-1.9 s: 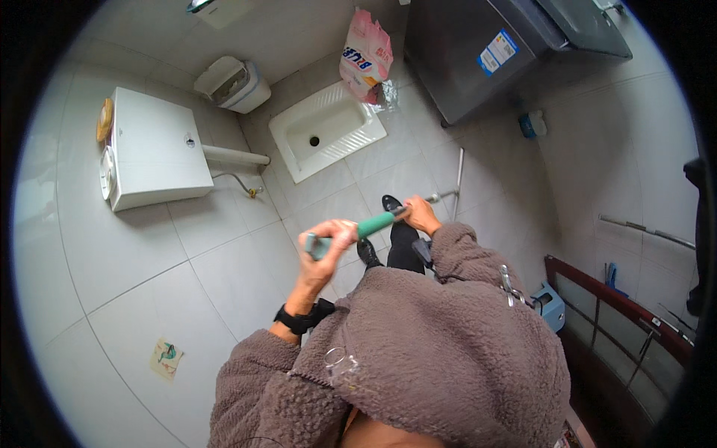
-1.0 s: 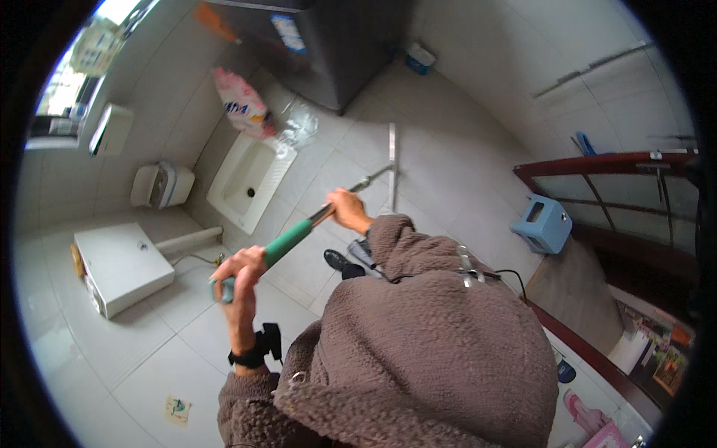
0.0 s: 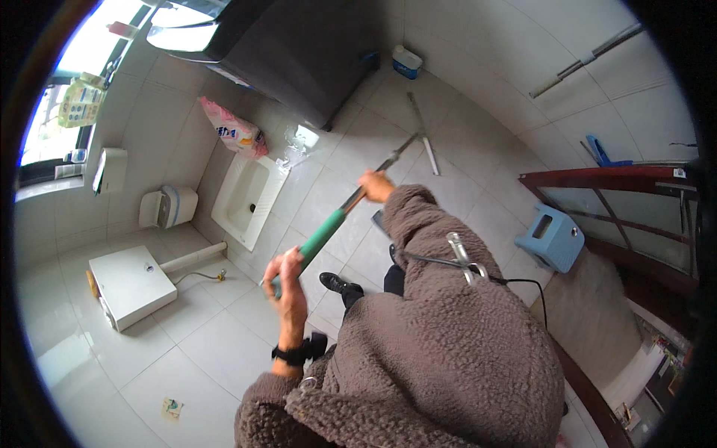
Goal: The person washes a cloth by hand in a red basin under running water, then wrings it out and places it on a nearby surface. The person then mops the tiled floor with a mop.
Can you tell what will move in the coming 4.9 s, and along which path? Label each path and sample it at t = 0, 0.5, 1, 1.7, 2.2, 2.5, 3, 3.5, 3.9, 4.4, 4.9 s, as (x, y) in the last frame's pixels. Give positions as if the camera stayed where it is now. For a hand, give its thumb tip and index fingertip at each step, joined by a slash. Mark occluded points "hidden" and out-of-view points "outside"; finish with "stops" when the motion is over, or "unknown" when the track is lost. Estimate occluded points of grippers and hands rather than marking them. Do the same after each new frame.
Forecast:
green-handled squeegee mop: (355, 199) (272, 284) (314, 254) (191, 283) (222, 198) (212, 252) (195, 253) (332, 347) (457, 309) (318, 329) (201, 266)
left hand: (287, 266)/(295, 264) (233, 367)/(241, 374) (242, 300)/(248, 300) (147, 337)/(153, 343) (177, 254)/(181, 257) (154, 307)/(160, 312) (157, 302)/(157, 311) (321, 423)/(335, 420) (444, 370)/(457, 360) (267, 364)/(273, 363) (155, 284)/(158, 290)
right hand: (366, 193)/(364, 191) (284, 268)/(284, 264) (339, 237)/(347, 237) (221, 264)/(222, 260) (254, 189)/(255, 187) (249, 244)/(250, 241) (227, 256)/(231, 247) (366, 323)/(361, 322) (481, 271)/(472, 273) (356, 299)/(354, 302) (241, 254)/(241, 250)

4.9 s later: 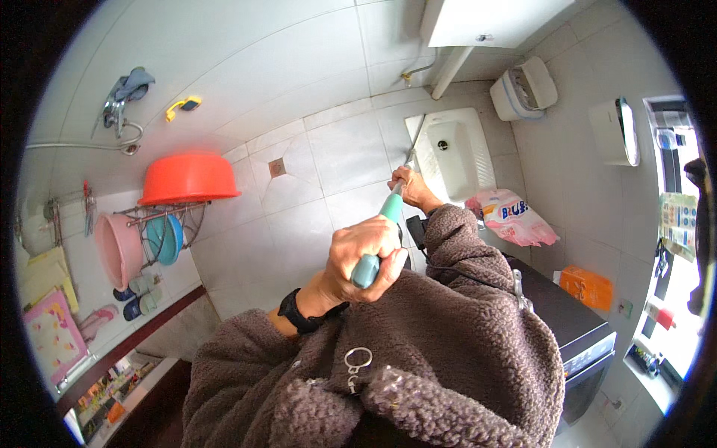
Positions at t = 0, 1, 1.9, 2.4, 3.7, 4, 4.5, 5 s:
green-handled squeegee mop: (398, 190) (205, 310) (378, 124) (427, 96) (510, 125) (526, 121) (463, 120) (301, 186)
left hand: (395, 245)/(376, 260) (189, 355)/(193, 359) (358, 161)/(340, 171) (445, 144)/(433, 131) (487, 146)/(505, 130) (495, 135)/(497, 120) (451, 100)/(454, 79) (220, 267)/(219, 247)
right hand: (388, 186)/(392, 184) (247, 293)/(248, 288) (362, 152)/(368, 152) (382, 105)/(386, 110) (465, 124)/(467, 132) (491, 121)/(493, 129) (423, 121)/(426, 128) (304, 185)/(310, 179)

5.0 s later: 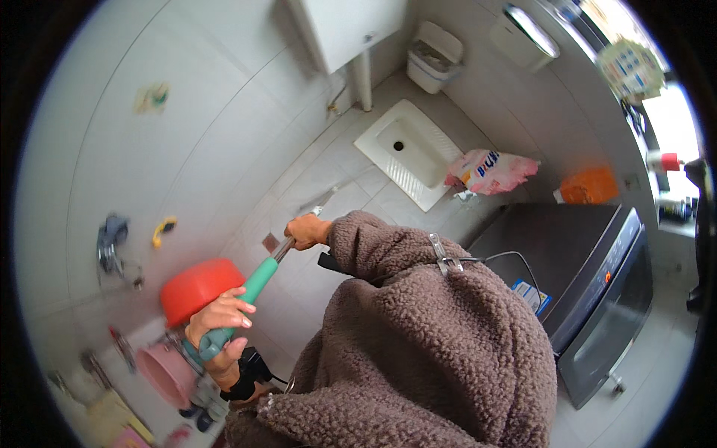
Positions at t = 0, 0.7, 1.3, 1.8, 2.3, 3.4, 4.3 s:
green-handled squeegee mop: (282, 249) (268, 352) (338, 210) (345, 128) (259, 141) (188, 129) (188, 129)
left hand: (243, 335)/(236, 320) (269, 379)/(266, 383) (315, 248)/(309, 256) (240, 262)/(209, 254) (295, 428)/(292, 429) (341, 435)/(342, 438) outside
right hand: (293, 247)/(296, 239) (279, 347)/(280, 340) (341, 204)/(344, 200) (328, 144)/(342, 142) (243, 174)/(255, 171) (233, 262)/(238, 255) (234, 390)/(235, 385)

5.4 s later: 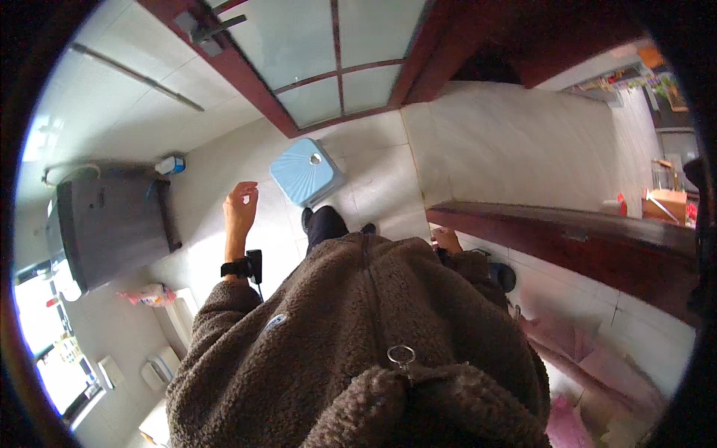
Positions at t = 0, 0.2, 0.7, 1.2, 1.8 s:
left hand: (254, 190)/(254, 185) (237, 199)/(237, 195) (174, 242)/(173, 238) (167, 264)/(166, 260) (170, 250)/(169, 246)
right hand: (433, 230)/(432, 232) (424, 220)/(423, 222) (352, 182)/(355, 183) (328, 162)/(332, 163) (356, 174)/(360, 177)

